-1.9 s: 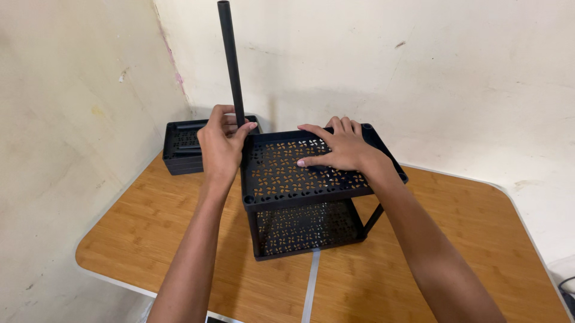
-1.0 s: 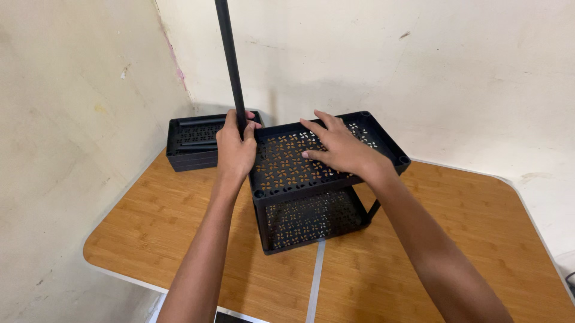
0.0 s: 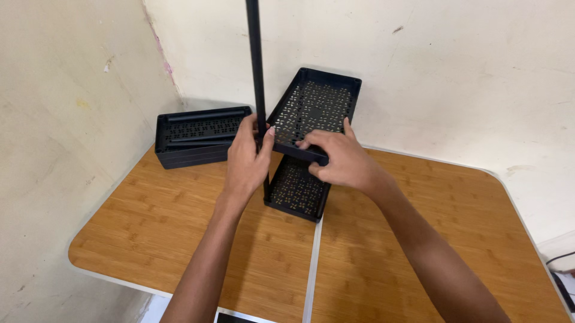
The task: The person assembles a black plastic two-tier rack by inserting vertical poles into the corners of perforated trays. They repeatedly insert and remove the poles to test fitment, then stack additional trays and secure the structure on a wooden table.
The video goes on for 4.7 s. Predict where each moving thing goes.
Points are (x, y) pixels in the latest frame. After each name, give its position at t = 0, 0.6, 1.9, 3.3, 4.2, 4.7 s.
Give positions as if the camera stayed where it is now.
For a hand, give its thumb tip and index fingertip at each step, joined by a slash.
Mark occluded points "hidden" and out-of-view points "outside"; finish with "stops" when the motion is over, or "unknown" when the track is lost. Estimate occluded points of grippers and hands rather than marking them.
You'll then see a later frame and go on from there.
black plastic pole: (257, 67) (283, 65) (269, 80) (174, 115) (192, 116) (201, 137)
black plastic pole: (201, 142) (201, 142) (201, 142) (201, 142) (207, 132) (199, 121)
black perforated tray: (314, 113) (324, 110) (329, 106) (344, 119) stops
black tray with four upright poles: (300, 187) (309, 185) (316, 174) stops
left hand: (270, 128)/(261, 117) (288, 125)/(285, 109) (248, 110)/(248, 106) (185, 135)/(192, 126) (210, 135)/(205, 141) (214, 138)/(215, 135)
right hand: (314, 169)/(304, 153) (307, 164)/(309, 144) (318, 154)/(327, 130) (219, 152)/(228, 123) (219, 151)/(229, 128) (228, 161)/(229, 127)

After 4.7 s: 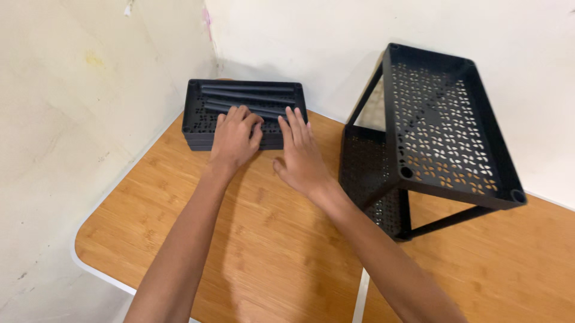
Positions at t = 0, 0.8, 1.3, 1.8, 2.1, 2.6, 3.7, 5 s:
black plastic pole: (248, 109) (286, 189) stops
black perforated tray: (445, 126) (435, 113) (424, 124) (453, 127) (459, 129) (463, 130) (473, 131) (459, 131)
black tray with four upright poles: (372, 182) (385, 193) (380, 212) (367, 214) (354, 209) (347, 206) (352, 210) (354, 200)
left hand: (258, 127)/(259, 123) (411, 174)/(409, 172) (395, 184)/(401, 199) (449, 179)/(433, 192) (469, 179)/(439, 199) (488, 195)/(461, 174) (492, 184)/(450, 209) (417, 184)/(394, 217)
right hand: (275, 161)/(281, 117) (429, 195)/(436, 159) (419, 214)/(418, 179) (453, 199)/(467, 167) (469, 202)/(492, 171) (477, 195)/(499, 168) (498, 197)/(546, 157) (459, 215)/(487, 181)

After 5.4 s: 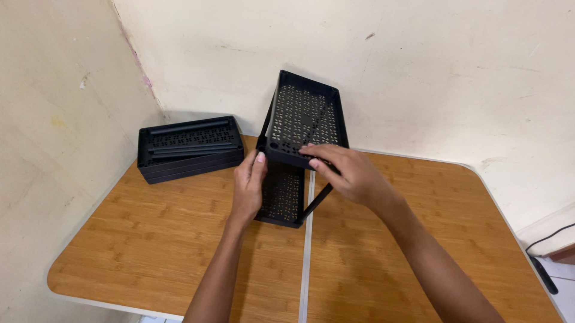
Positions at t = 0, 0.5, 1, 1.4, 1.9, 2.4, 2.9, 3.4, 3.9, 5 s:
black perforated tray: (306, 119) (297, 123) (320, 133) (327, 136) (325, 137) (327, 140) (337, 137) (345, 136) (345, 136) (292, 140)
black tray with four upright poles: (280, 188) (285, 189) (309, 194) (315, 199) (311, 198) (299, 206) (292, 204) (292, 205) (293, 204) (280, 204)
left hand: (260, 154)/(267, 171) (240, 145)/(233, 131) (266, 143)/(271, 130) (273, 141)/(264, 122) (254, 152)/(273, 165) (266, 158)/(272, 168) (286, 149)/(295, 154) (301, 150)/(304, 174) (297, 147)/(293, 178) (214, 145)/(223, 165)
right hand: (314, 163)/(306, 153) (302, 172)/(294, 161) (300, 179)/(293, 160) (306, 175)/(309, 165) (287, 169)/(296, 154) (300, 170)/(281, 148) (311, 159)/(301, 140) (320, 155)/(317, 148) (317, 152)/(314, 144) (331, 141)/(336, 142)

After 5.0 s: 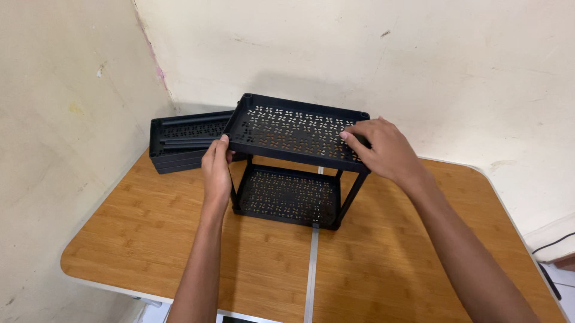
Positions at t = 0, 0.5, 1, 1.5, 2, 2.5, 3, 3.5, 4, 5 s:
black perforated tray: (301, 131) (316, 130) (328, 131) (323, 130) (313, 131) (318, 135) (311, 132) (321, 128) (331, 127) (333, 139)
black tray with four upright poles: (287, 195) (306, 192) (320, 194) (321, 196) (319, 197) (313, 208) (309, 206) (297, 200) (290, 193) (304, 209)
left hand: (223, 134)/(232, 155) (269, 135)/(261, 120) (314, 151)/(312, 129) (307, 154)/(310, 136) (293, 156)/(298, 138) (289, 148)/(292, 121) (276, 168)/(288, 170) (285, 159)/(294, 166) (295, 158)/(307, 166) (259, 156)/(261, 185)
right hand: (341, 132)/(345, 134) (363, 146)/(354, 156) (340, 152)/(347, 164) (332, 153)/(338, 160) (320, 155)/(324, 156) (324, 154)/(324, 148) (326, 138)/(324, 150) (304, 170)/(305, 159) (315, 175)/(315, 167) (351, 154)/(343, 158)

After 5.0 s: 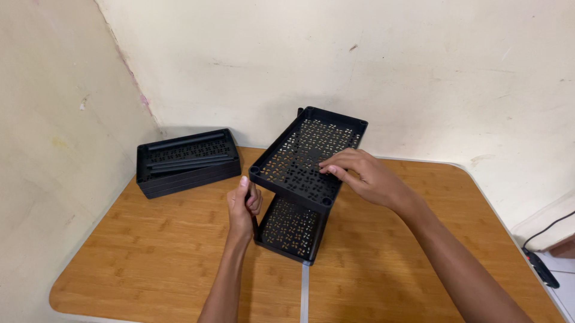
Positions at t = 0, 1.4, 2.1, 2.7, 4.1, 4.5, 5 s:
black perforated tray: (311, 154) (329, 162) (336, 159) (338, 158) (339, 154) stops
black tray with four upright poles: (291, 224) (305, 216) (313, 218) (317, 219) (323, 216) stops
left hand: (242, 177)/(247, 205) (255, 171)/(270, 183) (267, 175)/(276, 196) (272, 176)/(280, 198) (283, 176)/(282, 203) (285, 174)/(281, 202) (284, 169)/(288, 193)
right hand: (329, 167)/(322, 171) (279, 182)/(289, 176) (290, 188)/(298, 175) (301, 192)/(302, 176) (314, 191)/(310, 177) (314, 191)/(313, 177) (310, 186)/(311, 172)

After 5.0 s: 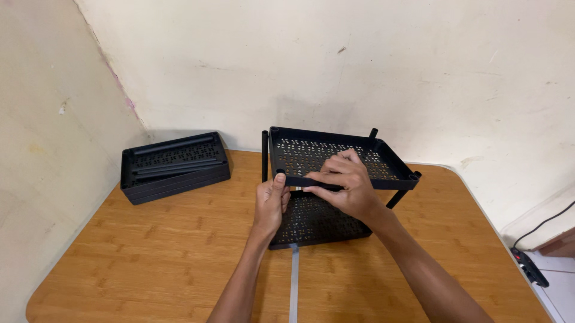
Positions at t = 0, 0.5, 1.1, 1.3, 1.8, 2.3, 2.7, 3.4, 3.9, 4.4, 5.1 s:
black perforated tray: (340, 161) (337, 160) (336, 150) (332, 137) (254, 137) (162, 159) (168, 174) (178, 156) (175, 158) stops
left hand: (279, 174)/(283, 199) (278, 176)/(280, 203) (272, 175)/(289, 202) (236, 154)/(267, 151) (179, 162)/(154, 135) (56, 188)/(43, 172) (97, 196)/(86, 187) (118, 167)/(109, 162) (115, 172)/(109, 164) (152, 185)/(143, 172) (263, 178)/(259, 162)
right hand: (306, 193)/(307, 178) (307, 194)/(307, 178) (313, 188)/(311, 171) (312, 180)/(308, 165) (222, 203)/(207, 169) (174, 195)/(165, 181) (173, 197)/(169, 189) (180, 175)/(178, 166) (173, 176)/(178, 167) (181, 186)/(177, 164) (295, 163)/(289, 153)

